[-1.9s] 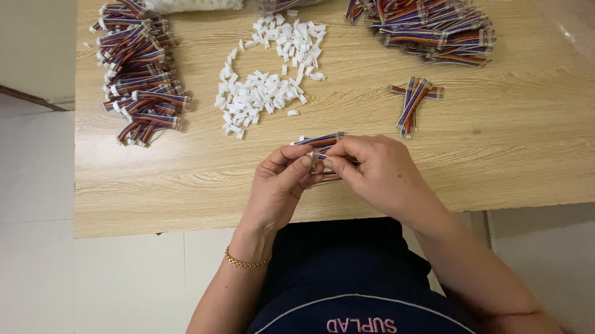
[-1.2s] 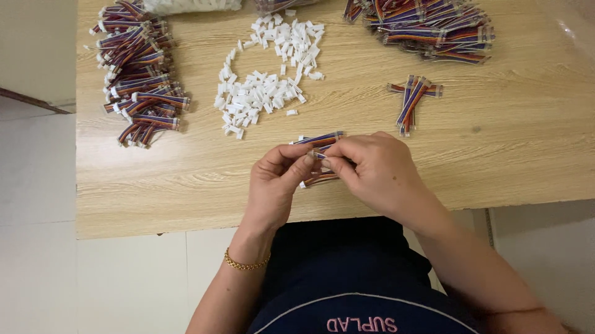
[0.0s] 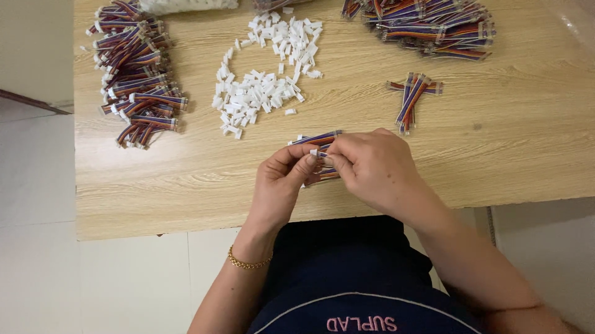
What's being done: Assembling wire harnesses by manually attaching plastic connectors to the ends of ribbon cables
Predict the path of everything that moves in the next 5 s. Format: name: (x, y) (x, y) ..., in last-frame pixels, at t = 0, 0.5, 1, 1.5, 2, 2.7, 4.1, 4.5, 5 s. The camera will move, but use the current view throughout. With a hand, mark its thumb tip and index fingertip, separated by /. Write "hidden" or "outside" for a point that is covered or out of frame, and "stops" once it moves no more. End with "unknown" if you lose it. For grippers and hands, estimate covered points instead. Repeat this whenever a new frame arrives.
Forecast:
multicolored ribbon cable: (324, 155) (325, 154) (325, 151) (322, 148) (324, 147) (320, 149) (322, 149) (323, 148) (331, 127)
white plastic connector: (314, 152) (315, 154) (316, 151) (314, 148) (316, 147) (311, 148) (315, 149) (316, 146) (301, 115)
left hand: (314, 156)/(318, 149) (315, 158)/(316, 150) (315, 156)/(317, 148) (314, 152)/(315, 143) (317, 152)/(319, 144) (313, 153)/(314, 146) (316, 153)/(319, 146) (320, 151)/(321, 145) (312, 140)/(317, 133)
right hand: (331, 155)/(337, 160) (332, 152)/(335, 158) (331, 151)/(336, 156) (329, 151)/(335, 156) (329, 149)/(334, 153) (324, 150)/(328, 154) (326, 149)/(334, 157) (327, 147)/(328, 152) (336, 129)/(335, 137)

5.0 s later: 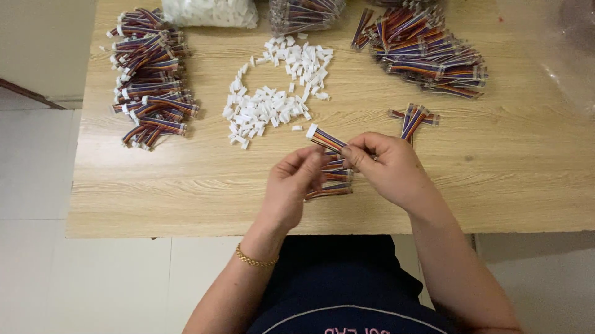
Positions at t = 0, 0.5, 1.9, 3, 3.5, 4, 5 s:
multicolored ribbon cable: (338, 146) (336, 152) (331, 149) (359, 197) (361, 197) (350, 190) (340, 192)
white plastic connector: (311, 132) (306, 139) (295, 132) (329, 176) (337, 184) (326, 180) (320, 186)
left hand: (319, 156)/(323, 150) (320, 152)/(321, 156) (328, 158)/(328, 159) (329, 189)/(330, 188) (329, 193)/(333, 189) (322, 189)/(326, 192) (318, 187)/(319, 178)
right hand: (344, 148)/(342, 155) (342, 158)/(340, 160) (340, 161)/(340, 140) (345, 207)/(345, 201) (351, 204)/(352, 208) (335, 193)/(336, 199) (338, 211)/(342, 213)

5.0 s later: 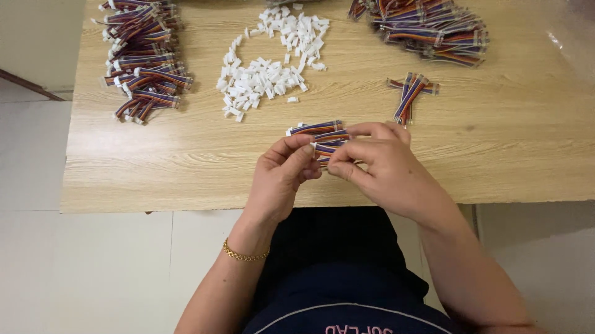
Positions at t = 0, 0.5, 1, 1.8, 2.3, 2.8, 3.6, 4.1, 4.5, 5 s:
multicolored ribbon cable: (333, 151) (323, 154) (325, 152) (326, 153) (326, 152) (325, 152) (324, 152) (324, 149) (324, 150) (321, 153)
right hand: (331, 168)/(334, 170) (323, 161)/(331, 166) (326, 159)/(332, 164) (327, 161)/(337, 165) (328, 159)/(338, 164) (328, 157)/(335, 163) (327, 159)/(333, 162) (326, 154)/(333, 160) (329, 155)/(333, 159) (321, 158)/(327, 161)

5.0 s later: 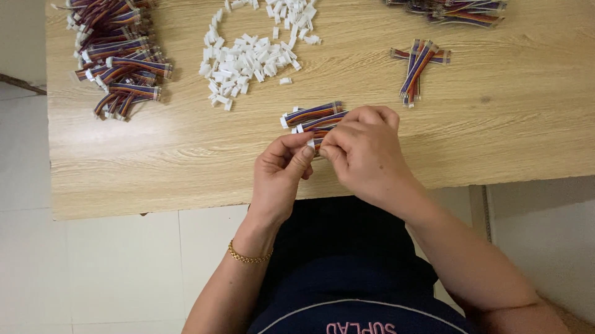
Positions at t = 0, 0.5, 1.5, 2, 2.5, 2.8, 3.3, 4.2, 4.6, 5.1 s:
multicolored ribbon cable: (320, 143) (321, 140) (323, 140) (324, 135) (325, 138) (323, 137) (322, 138) (321, 137) (321, 136) (326, 124)
white plastic connector: (311, 144) (311, 141) (311, 141) (313, 138) (312, 140) (311, 140) (311, 139) (310, 138) (312, 137) (301, 129)
left hand: (311, 147)/(311, 134) (310, 145)/(309, 130) (311, 143)/(311, 128) (314, 142)/(314, 127) (312, 144)/(314, 128) (312, 144)/(313, 130) (312, 145)/(313, 129) (311, 144)/(310, 128) (314, 144)/(312, 129) (295, 137)/(292, 124)
right hand: (321, 149)/(328, 152) (325, 146)/(328, 146) (328, 144)/(332, 150) (327, 142)/(331, 146) (327, 150)/(330, 151) (324, 147)/(328, 150) (325, 145)/(328, 150) (325, 145)/(330, 147) (324, 144)/(327, 145) (433, 74)/(447, 56)

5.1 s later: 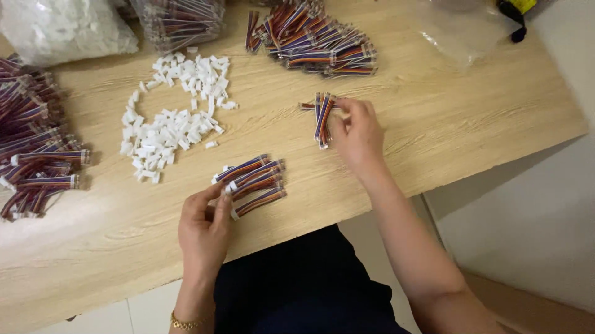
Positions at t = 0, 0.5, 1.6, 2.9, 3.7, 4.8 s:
multicolored ribbon cable: (324, 119) (325, 116) (262, 172) (276, 181) (255, 183) (254, 179)
white plastic connector: (211, 145) (211, 145) (211, 145) (211, 145) (211, 145) (226, 175)
left hand: (226, 197)/(221, 184) (226, 205)/(222, 191) (273, 182)/(276, 174) (273, 189)/(275, 189) (246, 184)/(250, 179) (226, 183)/(223, 167)
right hand: (333, 120)/(339, 105) (331, 93)/(335, 91) (259, 153)/(267, 145) (279, 181)/(281, 175) (262, 181)/(268, 188) (255, 182)/(261, 187)

